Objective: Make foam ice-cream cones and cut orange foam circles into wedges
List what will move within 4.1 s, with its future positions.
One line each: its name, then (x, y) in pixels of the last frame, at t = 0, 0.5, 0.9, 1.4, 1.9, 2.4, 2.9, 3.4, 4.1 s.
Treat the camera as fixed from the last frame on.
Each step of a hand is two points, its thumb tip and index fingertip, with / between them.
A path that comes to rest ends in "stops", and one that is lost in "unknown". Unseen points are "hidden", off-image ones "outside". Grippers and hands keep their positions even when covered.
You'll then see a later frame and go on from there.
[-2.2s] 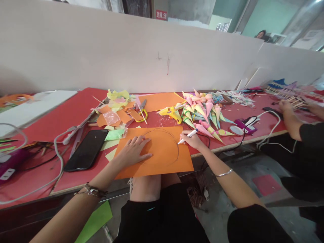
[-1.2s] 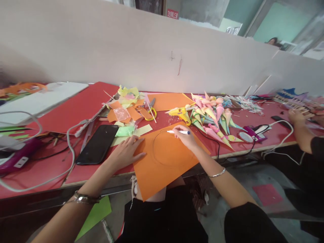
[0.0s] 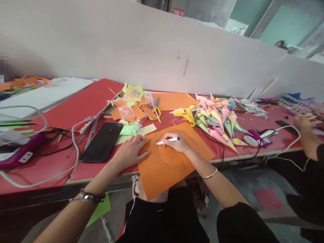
orange foam sheet with drawn circle: (170, 157) (170, 157) (170, 157) (166, 153) (167, 154) (166, 155) (167, 154) (161, 150) (159, 140)
white marker with blue end: (168, 141) (169, 141) (167, 146) (183, 140) (187, 147) (205, 146) (202, 148) (204, 151) (185, 150)
left hand: (149, 151)/(150, 140) (149, 152)/(149, 140) (149, 151)/(149, 140) (145, 145)/(147, 136) (146, 161)/(145, 148) (144, 161)/(144, 148) (137, 182)/(146, 159) (123, 172)/(142, 166) (141, 158)/(145, 149)
right hand: (163, 140)/(164, 144) (163, 142)/(164, 145) (162, 147)/(162, 150) (179, 142)/(174, 140) (183, 149)/(179, 142) (201, 147)/(200, 142) (198, 151)/(197, 145) (197, 154)/(199, 146) (179, 150)/(174, 146)

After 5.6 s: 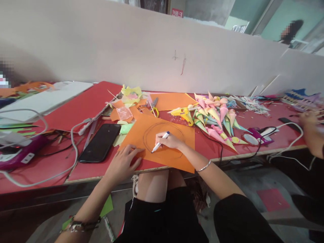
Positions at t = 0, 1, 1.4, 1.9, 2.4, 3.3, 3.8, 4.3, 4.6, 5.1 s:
orange foam sheet with drawn circle: (159, 141) (159, 141) (159, 141) (159, 140) (162, 146) stops
white marker with blue end: (160, 142) (179, 148) (188, 147) (197, 139) (181, 142) (162, 134) (163, 134) (161, 152) (155, 145) (170, 154)
left hand: (139, 157)/(142, 150) (139, 156)/(142, 150) (139, 156)/(142, 150) (142, 159)/(144, 152) (140, 154)/(140, 141) (137, 143)/(143, 137) stops
right hand: (156, 140)/(158, 146) (174, 146)/(176, 151) (183, 146)/(185, 151) (191, 139)/(187, 137) (176, 139)/(174, 143) (158, 133)/(158, 136) (160, 132)/(159, 135) (155, 150)/(157, 156) (151, 142)/(151, 148) (164, 154)/(169, 162)

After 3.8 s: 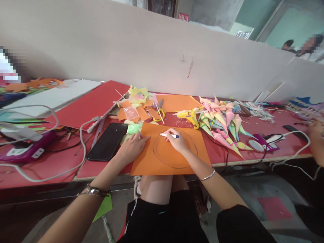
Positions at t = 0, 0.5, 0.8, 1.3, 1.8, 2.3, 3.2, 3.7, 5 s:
white marker with blue end: (170, 136) (168, 153) (162, 146) (177, 156) (186, 141) (181, 151) (156, 140) (174, 154) (184, 164)
left hand: (143, 143)/(149, 137) (144, 143)/(149, 137) (143, 143)/(149, 137) (144, 142)/(149, 136) (141, 138)/(146, 133) (145, 153)/(142, 143) (140, 148)/(144, 140) (140, 148)/(143, 139) (148, 157)/(163, 137)
right hand: (167, 133)/(166, 136) (162, 151)/(164, 157) (158, 142)/(158, 148) (171, 155)/(176, 163) (182, 143)/(178, 140) (177, 153)/(173, 148) (152, 138)/(152, 143) (170, 151)/(172, 159) (189, 155)/(177, 165)

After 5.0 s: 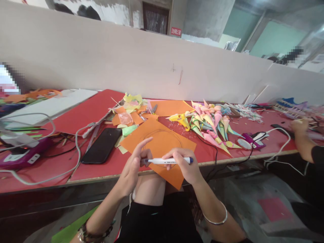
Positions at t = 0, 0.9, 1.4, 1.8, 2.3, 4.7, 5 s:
orange foam sheet with drawn circle: (160, 146) (160, 146) (160, 146) (160, 146) (161, 151) (135, 145) (135, 145)
white marker with blue end: (168, 161) (169, 181) (155, 177) (156, 178) (163, 143) hidden hidden
scissors with red and yellow handles: (151, 112) (151, 112) (151, 112) (151, 112) (151, 112) (152, 80) (158, 119)
left hand: (135, 155)/(152, 138) (155, 166)/(157, 169) (147, 166)/(141, 180) (154, 168)/(149, 177) (134, 146)/(129, 136) (99, 158)/(89, 147) (135, 140)/(125, 125)
right hand: (172, 152)/(162, 162) (164, 173)/(151, 184) (154, 180)/(157, 176) (152, 183)/(158, 178) (168, 147)/(163, 143) (150, 57)/(149, 62) (168, 95)/(163, 101)

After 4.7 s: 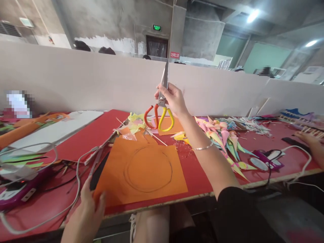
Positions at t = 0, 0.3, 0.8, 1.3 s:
scissors with red and yellow handles: (161, 105) (170, 151) (169, 172) (199, 181)
left hand: (104, 189)/(93, 175) (145, 170)/(133, 150) (172, 189)/(169, 174) (171, 198)/(169, 173)
right hand: (159, 84)/(158, 88) (179, 121)/(174, 126) (177, 170)/(179, 159) (186, 183)/(187, 189)

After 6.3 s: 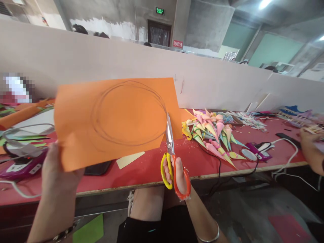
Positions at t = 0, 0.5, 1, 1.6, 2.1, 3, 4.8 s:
orange foam sheet with drawn circle: (117, 122) (135, 135) (104, 123) (109, 126) (106, 122) (109, 118) (104, 117)
scissors with red and yellow handles: (172, 159) (165, 164) (168, 160) (168, 160) (169, 158) (173, 155) (173, 156)
left hand: (59, 146)/(86, 142) (139, 145)/(136, 140) (134, 146)/(132, 139) (138, 147)/(135, 141) (137, 149)/(135, 144) (134, 149)/(131, 143) (121, 153)/(119, 147)
right hand: (177, 157)/(165, 167) (166, 164)/(158, 173) (168, 167)/(159, 167) (170, 162)/(160, 168) unknown

